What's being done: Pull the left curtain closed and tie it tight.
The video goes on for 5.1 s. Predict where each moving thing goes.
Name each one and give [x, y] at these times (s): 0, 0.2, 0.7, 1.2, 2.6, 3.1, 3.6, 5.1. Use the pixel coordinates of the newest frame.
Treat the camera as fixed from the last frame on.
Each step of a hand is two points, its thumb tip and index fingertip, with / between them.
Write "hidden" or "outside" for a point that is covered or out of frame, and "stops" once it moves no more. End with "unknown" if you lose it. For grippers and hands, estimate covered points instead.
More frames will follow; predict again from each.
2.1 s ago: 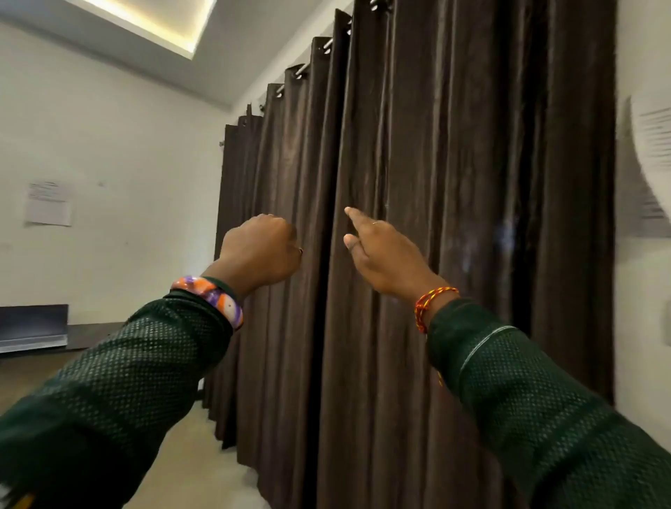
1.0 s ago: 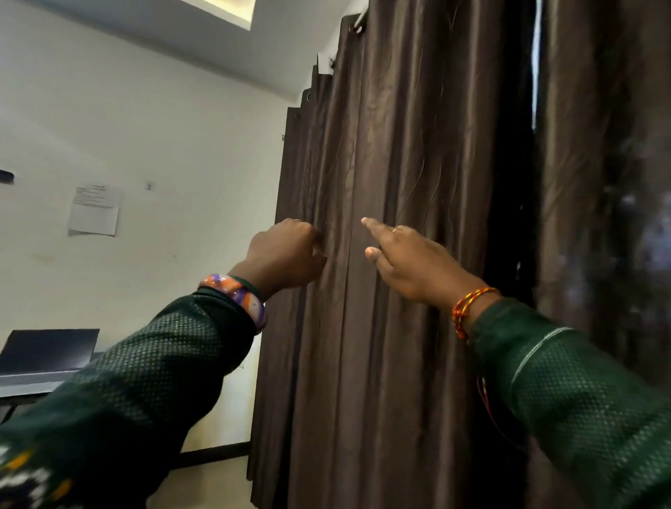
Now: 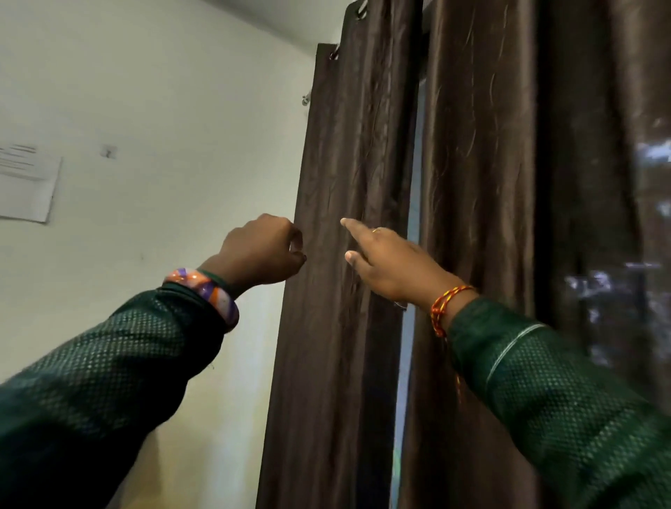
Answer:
dark brown eyelet curtain: [338, 283] [338, 283] [338, 283] [347, 239] [315, 226] [301, 221] [307, 217] [319, 213]
left hand: [302, 247]/[302, 244] [280, 233]/[281, 230] [314, 233]/[315, 231] [340, 222]/[341, 220] [304, 231]/[308, 215] [296, 223]/[298, 229] [310, 219]/[295, 208] [315, 218]/[310, 215]
right hand: [346, 246]/[341, 209] [314, 235]/[315, 207] [345, 235]/[349, 206] [368, 215]/[378, 191] [313, 226]/[318, 218] [298, 233]/[300, 223] [305, 234]/[312, 209] [322, 221]/[324, 196]

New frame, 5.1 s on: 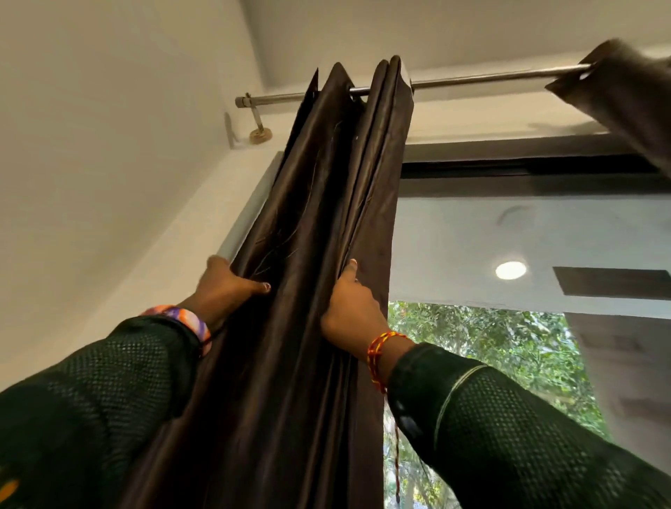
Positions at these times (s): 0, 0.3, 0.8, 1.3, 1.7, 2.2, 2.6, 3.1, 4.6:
dark brown eyelet curtain: [304, 283] [372, 261] [596, 236] [579, 256] [500, 305] [441, 434] [368, 503] outside outside
left hand: [279, 289]/[239, 273] [366, 252]/[363, 244] [600, 197]/[585, 195] [546, 246]/[543, 247] [404, 294]/[385, 261] [404, 431]/[379, 401] [360, 492]/[351, 450] outside outside
right hand: [323, 311]/[353, 253] [383, 289]/[401, 233] [638, 225]/[611, 193] [599, 272]/[596, 203] [507, 302]/[507, 292] [432, 380]/[469, 407] [421, 494]/[443, 486] outside outside

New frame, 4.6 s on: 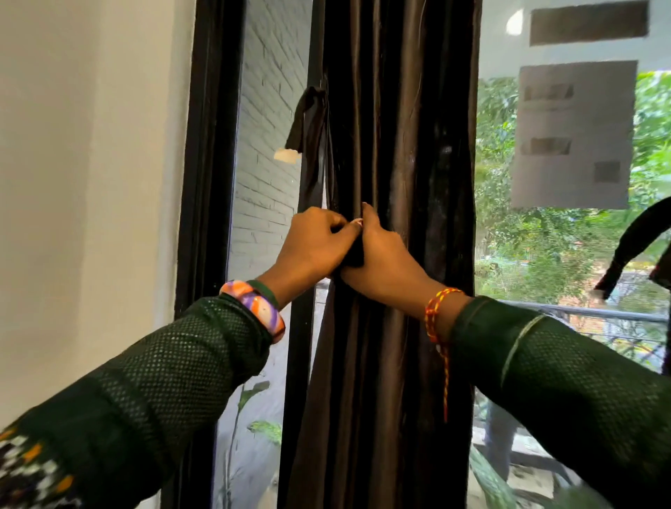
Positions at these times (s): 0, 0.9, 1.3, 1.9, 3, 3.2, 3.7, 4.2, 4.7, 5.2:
dark brown eyelet curtain: [390, 252] [351, 242] [355, 242] [377, 257] [355, 251] [358, 254] [354, 254] [354, 257] [391, 234] [386, 202]
brown fabric tie-back strap: [307, 115] [307, 115] [307, 115] [307, 115] [307, 115] [307, 115] [307, 115] [307, 115] [307, 115] [383, 96]
left hand: [361, 216]/[348, 246] [288, 240]/[295, 235] [323, 225]/[293, 250] [307, 225]/[292, 251] [304, 230]/[290, 253] [294, 229]/[285, 253] [344, 232]/[338, 252] [347, 244]/[336, 263] [387, 250]/[387, 229] [367, 155]/[374, 160]
right hand: [340, 266]/[365, 197] [339, 255]/[364, 234] [337, 262]/[347, 235] [359, 263]/[357, 206] [352, 283]/[354, 212] [400, 255]/[408, 177] [365, 297]/[368, 223] [329, 370]/[346, 291] [348, 177]/[369, 187] [394, 195]/[386, 191]

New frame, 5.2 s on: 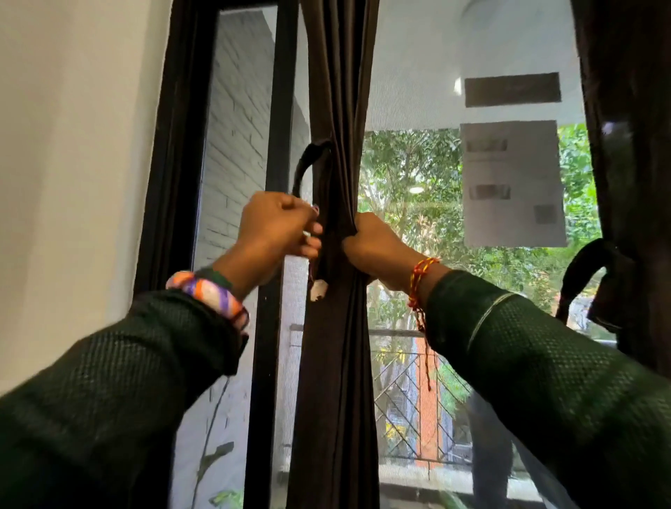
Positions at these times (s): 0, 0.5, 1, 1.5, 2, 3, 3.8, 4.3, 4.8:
dark brown eyelet curtain: [335, 252] [337, 213] [356, 155] [349, 116] [319, 155] [363, 135] [358, 49] [321, 57] [299, 87]
brown fabric tie-back strap: [307, 163] [299, 116] [294, 73] [273, 58] [249, 116] [364, 131] outside outside [283, 57]
left hand: [313, 208]/[319, 213] [361, 118]/[320, 117] [345, 119]/[335, 97] [322, 98]/[338, 96] [291, 146]/[291, 137] [333, 139]/[351, 108] outside/[355, 4] outside [305, 42]/[288, 63]
right hand: [343, 244]/[338, 240] [337, 230]/[336, 236] [337, 183]/[349, 220] unknown

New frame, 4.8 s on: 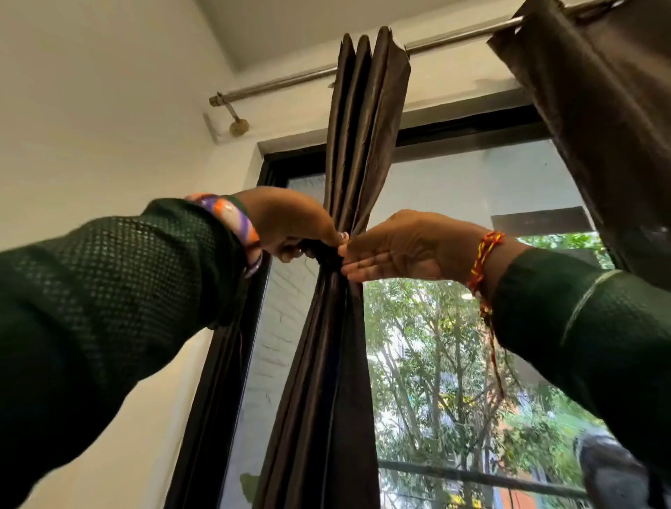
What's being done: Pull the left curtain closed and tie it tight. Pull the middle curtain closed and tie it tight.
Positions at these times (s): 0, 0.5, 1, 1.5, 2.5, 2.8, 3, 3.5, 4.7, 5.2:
dark brown eyelet curtain: [341, 273] [346, 285] [360, 287] [379, 328] outside outside outside outside [295, 259] [295, 259]
brown fabric tie-back strap: [330, 252] [338, 258] [355, 269] [370, 311] [370, 311] [370, 311] [370, 311] [370, 311] [370, 311] hidden
left hand: [346, 242]/[334, 256] [328, 250]/[327, 245] [317, 255]/[317, 253] [380, 333]/[342, 325] outside outside outside outside [442, 299]/[437, 297] outside
right hand: [338, 253]/[340, 256] [354, 273]/[362, 271] [389, 288]/[393, 290] [374, 380]/[380, 348] outside outside outside outside/[167, 491] [455, 287]/[444, 286] outside

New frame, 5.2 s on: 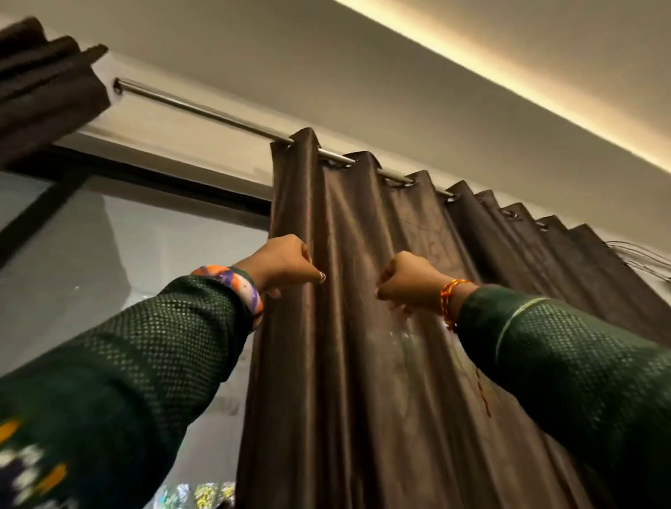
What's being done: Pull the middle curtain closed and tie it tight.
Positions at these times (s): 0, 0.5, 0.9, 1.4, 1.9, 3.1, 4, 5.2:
dark brown eyelet curtain: [362, 325] [362, 325] [409, 363] [460, 350] [491, 343] [226, 303] [203, 338] outside
left hand: [325, 274]/[314, 271] [360, 320]/[339, 282] [425, 340]/[384, 339] [460, 341]/[444, 344] [499, 347]/[502, 356] [225, 286]/[217, 280] [209, 326]/[207, 319] outside
right hand: [383, 288]/[381, 290] [439, 375]/[454, 359] [395, 402]/[387, 397] [539, 353]/[551, 333] [520, 355]/[516, 351] [222, 278]/[219, 272] [214, 310]/[219, 298] outside

